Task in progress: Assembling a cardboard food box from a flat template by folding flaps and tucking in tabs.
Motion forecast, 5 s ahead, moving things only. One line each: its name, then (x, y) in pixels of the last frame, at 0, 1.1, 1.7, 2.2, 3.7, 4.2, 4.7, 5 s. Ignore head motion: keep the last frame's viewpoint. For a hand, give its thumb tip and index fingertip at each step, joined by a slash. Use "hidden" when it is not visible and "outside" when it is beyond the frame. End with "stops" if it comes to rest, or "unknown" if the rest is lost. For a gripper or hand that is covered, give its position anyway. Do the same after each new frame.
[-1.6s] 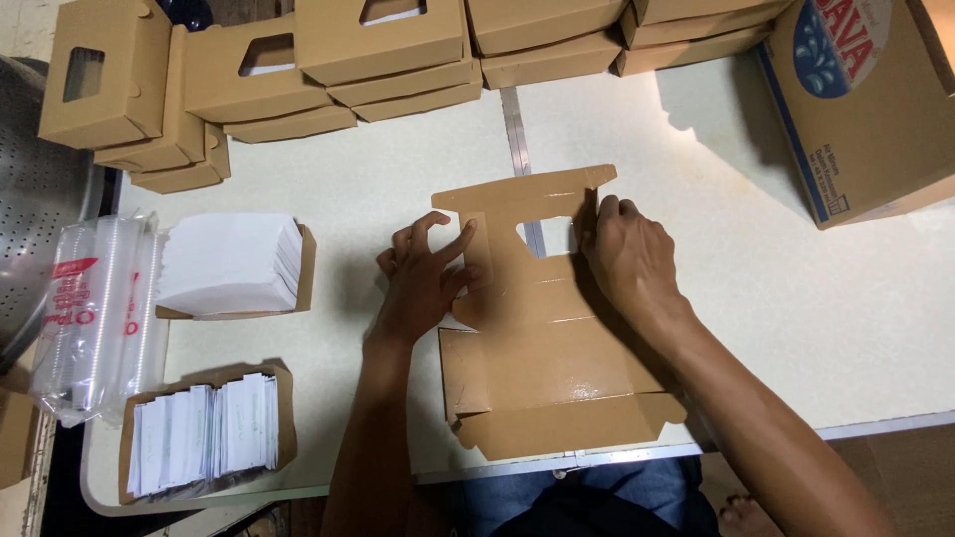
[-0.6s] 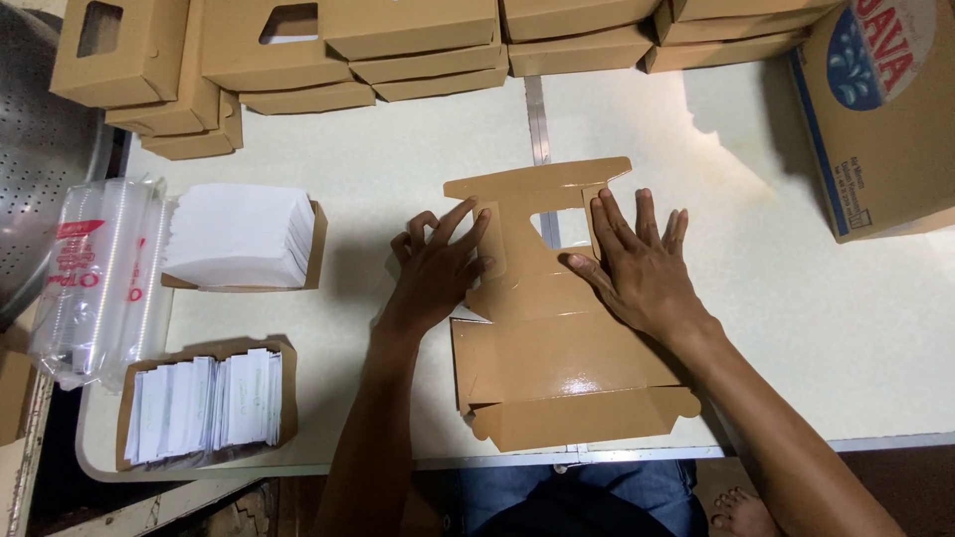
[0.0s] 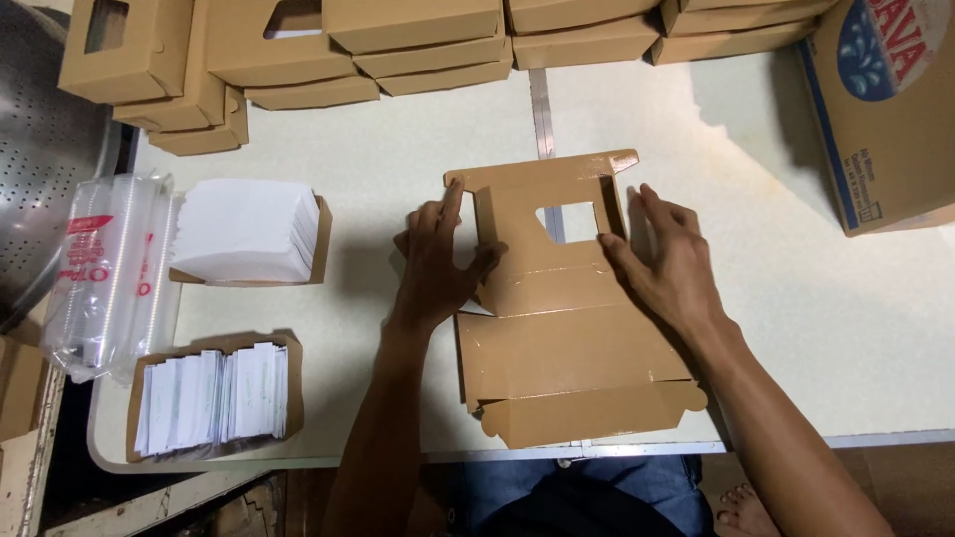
brown cardboard food box template with window: (564, 303) (570, 296) (573, 314) (568, 326) (575, 319) (578, 348) (590, 367) (592, 368)
left hand: (497, 252)/(458, 185) (502, 275)/(493, 280) (488, 267)/(516, 259) (502, 256)/(516, 253) (490, 354)/(505, 280) (491, 215)/(493, 215) (514, 264)/(518, 224) (515, 258)/(520, 251)
right hand: (601, 240)/(643, 190) (636, 265)/(647, 262) (633, 268)/(624, 249) (639, 293)/(612, 263) (685, 316)/(654, 250) (692, 281)/(693, 300) (636, 265)/(636, 227) (639, 260)/(638, 222)

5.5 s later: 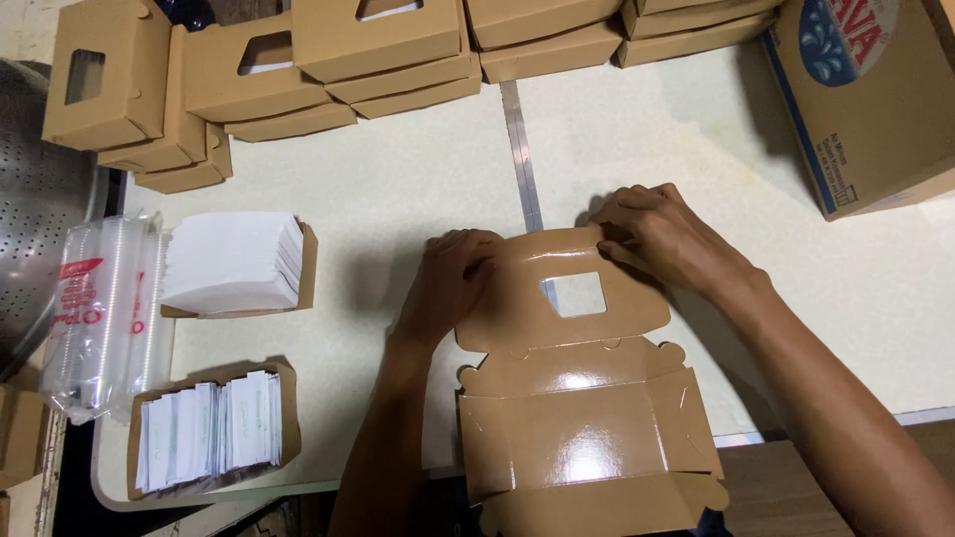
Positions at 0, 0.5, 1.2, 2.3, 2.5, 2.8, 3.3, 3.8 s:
brown cardboard food box template with window: (576, 373) (569, 382) (563, 392) (546, 388) (544, 389) (554, 385) (561, 375) (559, 376)
left hand: (493, 261)/(500, 248) (493, 275)/(507, 265) (504, 309)/(511, 279) (463, 260)/(448, 255) (459, 261)/(449, 257) (455, 268)/(453, 258) (457, 264)/(455, 251) (449, 260)/(434, 238)
right hand: (607, 250)/(599, 231) (602, 265)/(591, 257) (590, 302)/(591, 279) (606, 251)/(622, 257) (602, 245)/(623, 252) (587, 239)/(612, 241) (559, 256)/(581, 234) (567, 269)/(582, 233)

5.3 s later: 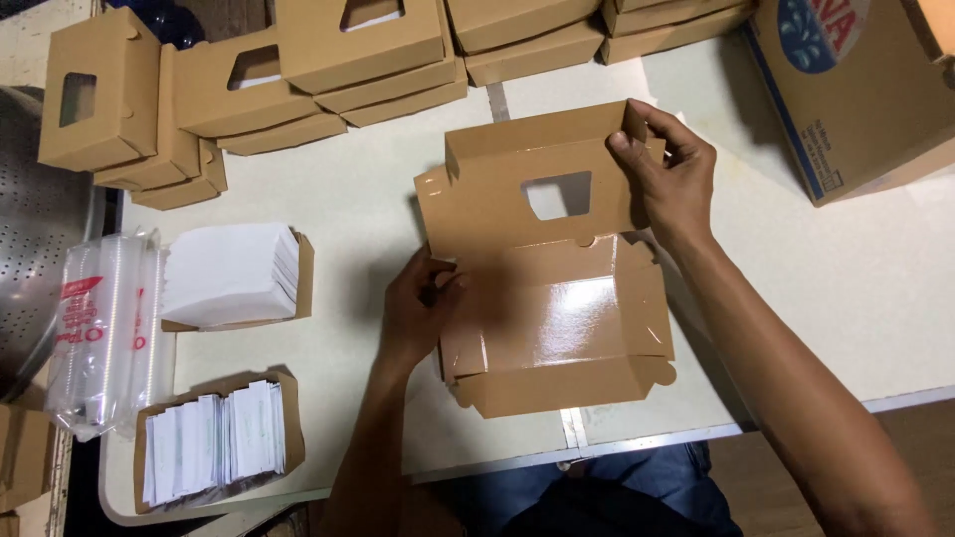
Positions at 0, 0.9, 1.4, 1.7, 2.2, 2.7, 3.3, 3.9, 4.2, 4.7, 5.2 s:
brown cardboard food box template with window: (549, 265) (511, 211) (493, 218) (481, 222) (475, 233) (477, 240) (465, 242) (474, 238) (474, 236) (472, 236) (465, 240)
left hand: (463, 283)/(440, 244) (509, 328)/(498, 313) (488, 311)/(504, 284) (560, 313)/(578, 297) (561, 338)/(574, 329) (558, 303)/(536, 283) (523, 280)/(506, 251) (533, 285)/(519, 250) (531, 286)/(518, 255) (529, 284)/(521, 257) (529, 286)/(535, 276)
right hand: (609, 135)/(632, 99) (585, 242)/(584, 239) (623, 247)/(607, 223) (611, 257)/(588, 240) (601, 262)/(577, 239) (585, 286)/(549, 260) (604, 312)/(552, 262) (545, 296)/(545, 290) (553, 302)/(548, 292) (551, 300)/(545, 290) (550, 288)/(550, 276)

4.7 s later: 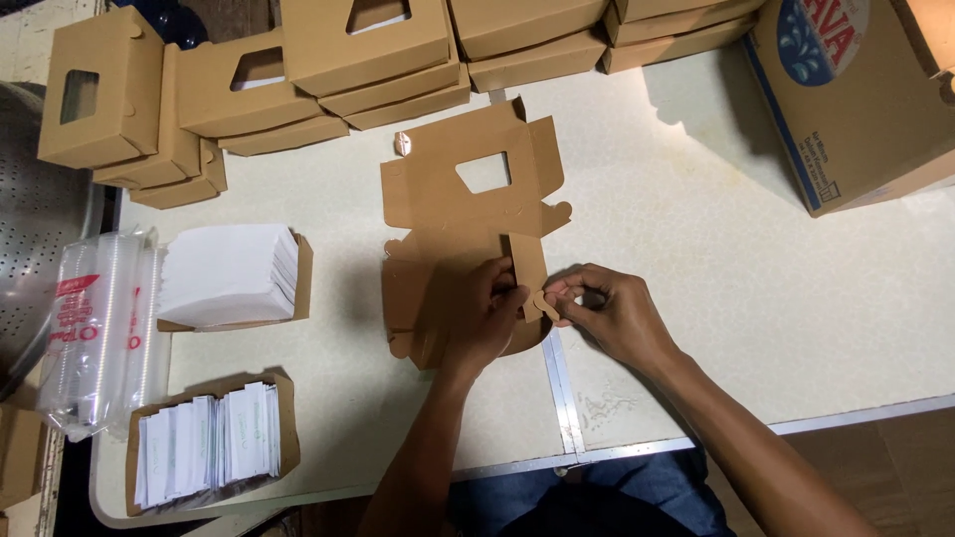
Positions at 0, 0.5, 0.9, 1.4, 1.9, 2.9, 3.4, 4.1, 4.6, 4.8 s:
brown cardboard food box template with window: (470, 239) (463, 243) (460, 242) (448, 242) (449, 237) (449, 263) (492, 293) (486, 298) stops
left hand: (526, 288)/(518, 260) (526, 290)/(533, 280) (541, 291)/(536, 258) (533, 284)/(520, 258) (532, 282)/(522, 251) (523, 285)/(539, 255) (520, 436)/(522, 367) (543, 361)/(547, 349) (556, 343)/(549, 343) (554, 339)/(552, 342)
right hand: (548, 304)/(542, 294) (547, 292)/(547, 280) (544, 288)/(548, 276) (552, 300)/(544, 287) (535, 312)/(534, 282) (566, 283)/(559, 274) (621, 238)/(622, 215) (606, 387)/(602, 372) (588, 375)/(585, 357) (573, 355)/(587, 361)

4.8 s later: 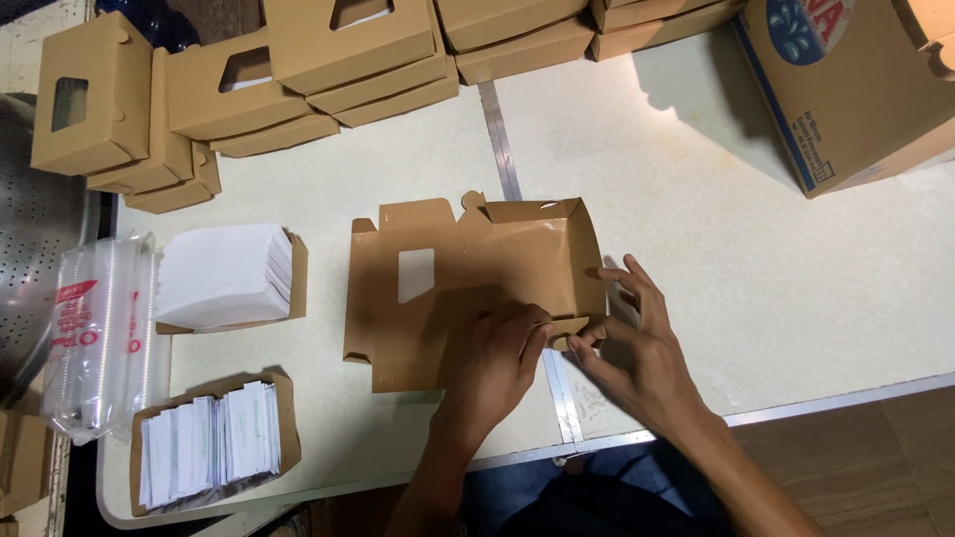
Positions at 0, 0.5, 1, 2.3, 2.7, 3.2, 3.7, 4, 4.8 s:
left hand: (550, 328)/(548, 332) (549, 323)/(549, 335) (547, 321)/(541, 328) (551, 311)/(560, 322) (551, 308)/(557, 322) (550, 310)/(560, 320) (544, 323)/(559, 314) (550, 334)/(564, 310) (546, 332)/(571, 315)
right hand: (569, 343)/(583, 349) (562, 361)/(569, 356) (563, 349)/(570, 346) (555, 342)/(569, 353) (563, 350)/(577, 336) (570, 336)/(575, 334) (570, 327)/(574, 330) (571, 341)/(586, 314) (559, 328)/(565, 323)

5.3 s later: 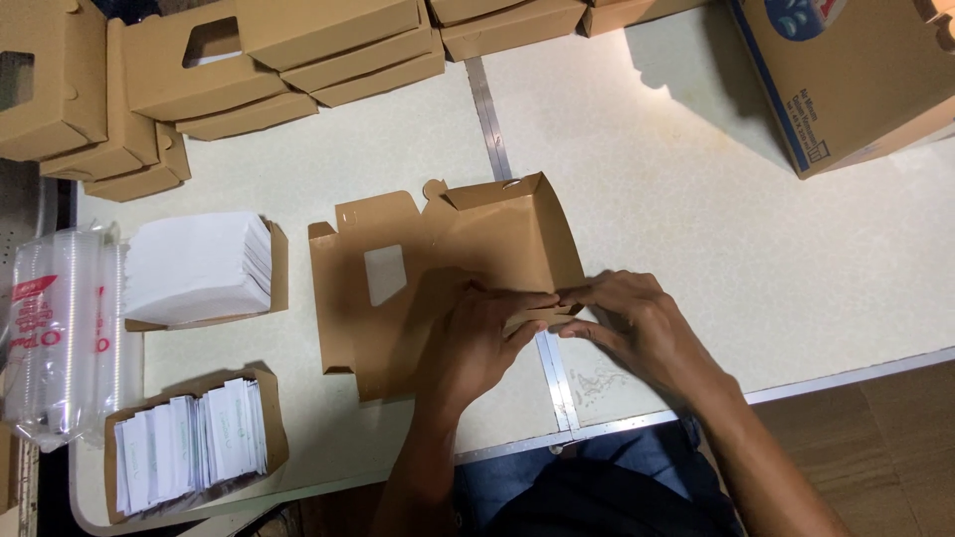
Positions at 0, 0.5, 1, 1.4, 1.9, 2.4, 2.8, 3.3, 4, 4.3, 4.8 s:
brown cardboard food box template with window: (448, 277) (448, 276) (449, 276) (442, 277) (442, 284) (445, 287) (444, 289) (442, 295) (449, 303) (446, 302) (430, 302)
left hand: (543, 324)/(555, 303) (540, 320)/(555, 316) (534, 322)/(559, 299) (549, 321)/(558, 290) (534, 315)/(532, 312) (553, 308)/(565, 286) (561, 311)/(580, 304) (560, 324)/(582, 313) (521, 300)/(535, 266) (531, 307)/(533, 268) (468, 398)/(459, 346)
right hand: (559, 329)/(560, 306) (563, 321)/(559, 298) (561, 318)/(560, 294) (573, 310)/(577, 255) (567, 299)/(568, 290) (575, 296)/(574, 280) (578, 300)/(570, 292) (578, 311)/(565, 304) (573, 279)/(542, 298) (593, 272)/(558, 284) (541, 371)/(534, 301)

